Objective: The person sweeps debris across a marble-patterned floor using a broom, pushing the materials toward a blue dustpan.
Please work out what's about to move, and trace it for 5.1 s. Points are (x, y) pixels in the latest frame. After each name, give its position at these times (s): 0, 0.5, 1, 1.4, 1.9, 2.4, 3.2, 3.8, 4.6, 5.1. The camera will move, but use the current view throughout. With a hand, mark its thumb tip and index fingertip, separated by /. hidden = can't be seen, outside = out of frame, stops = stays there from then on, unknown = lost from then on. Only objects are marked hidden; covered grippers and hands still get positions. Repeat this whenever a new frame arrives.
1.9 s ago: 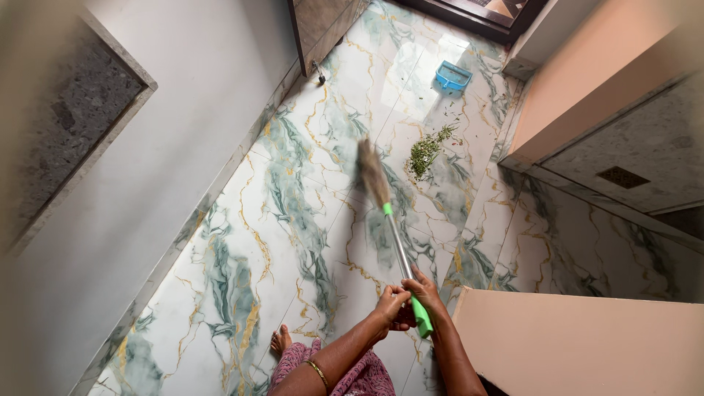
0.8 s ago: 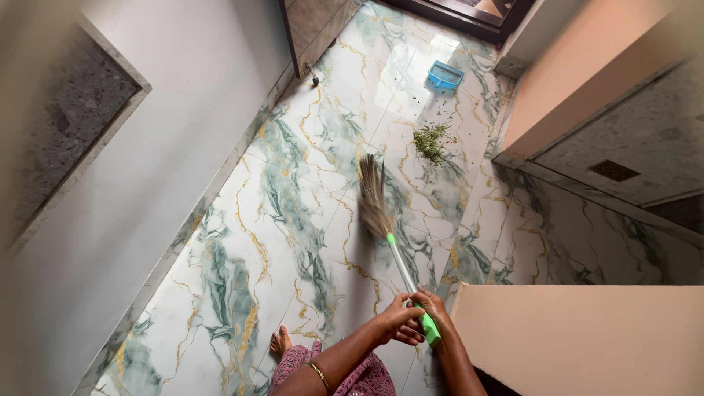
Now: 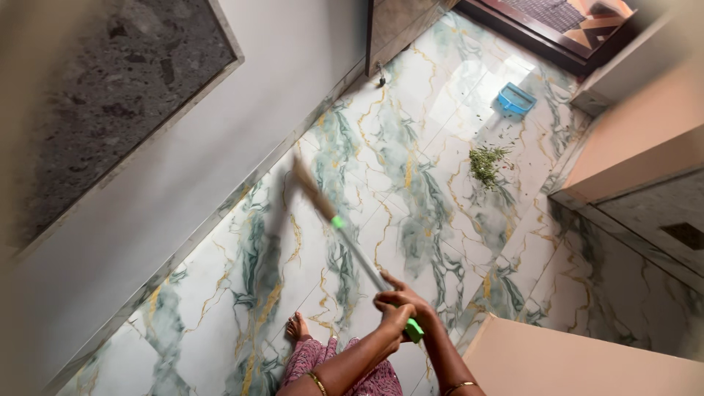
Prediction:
grass broom with green and silver handle: (338, 222) (377, 234) (329, 209) (262, 262) (297, 184) (332, 228) (364, 240) (421, 204) (431, 174) (371, 182)
left hand: (413, 314)/(386, 305) (405, 301)/(385, 279) (380, 304)/(372, 295) (325, 280)/(336, 296) (333, 272)/(316, 259) (355, 281)/(340, 267) (414, 316)/(382, 296) (417, 312)/(399, 280) (422, 266)/(398, 241) (411, 249)/(390, 243)
right hand: (380, 296)/(384, 273) (385, 277)/(383, 279) (366, 279)/(376, 260) (316, 281)/(312, 287) (320, 256)/(333, 237) (339, 264)/(338, 271) (384, 286)/(387, 278) (407, 276)/(426, 263) (410, 237)/(431, 227) (381, 223)/(382, 224)

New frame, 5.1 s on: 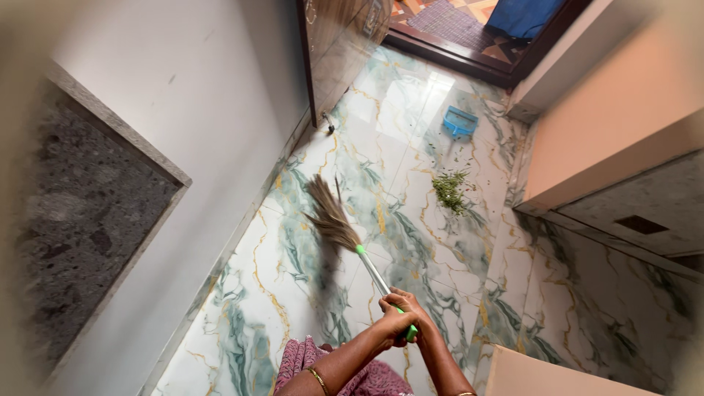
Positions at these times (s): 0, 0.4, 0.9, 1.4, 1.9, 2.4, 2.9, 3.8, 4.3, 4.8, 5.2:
grass broom with green and silver handle: (361, 251) (395, 201) (357, 210) (402, 161) (377, 151) (408, 101) (367, 105) (393, 69) outside outside outside
left hand: (418, 318)/(393, 310) (403, 289)/(385, 268) (414, 270)/(386, 259) (408, 236)/(386, 220) (422, 202)/(389, 192) (413, 170)/(388, 159) (398, 154)/(369, 147) (424, 111)/(394, 109) (431, 54)/(408, 50) (437, 14)/(408, 19) (431, 6)/(407, 9)
right hand: (381, 294)/(381, 291) (386, 264)/(400, 251) (382, 249)/(380, 246) (392, 216)/(395, 214) (393, 187)/(390, 189) (397, 152)/(410, 150) (375, 137)/(374, 143) (400, 98)/(405, 102) (414, 47)/(416, 54) (415, 10)/(411, 22) (413, 6)/(418, 14)

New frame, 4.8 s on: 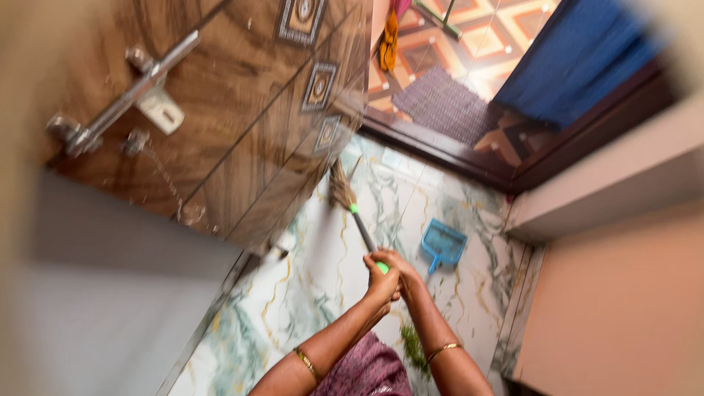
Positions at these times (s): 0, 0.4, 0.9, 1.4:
grass broom with green and silver handle: (354, 209) (378, 181) (398, 183) (420, 181)
left hand: (395, 274)/(363, 258) (393, 248)/(369, 232) (405, 232)/(386, 221) (425, 225)/(416, 216)
right hand: (373, 251)/(370, 252) (378, 229)/(388, 225) (389, 222)/(398, 223) (411, 219)/(415, 220)

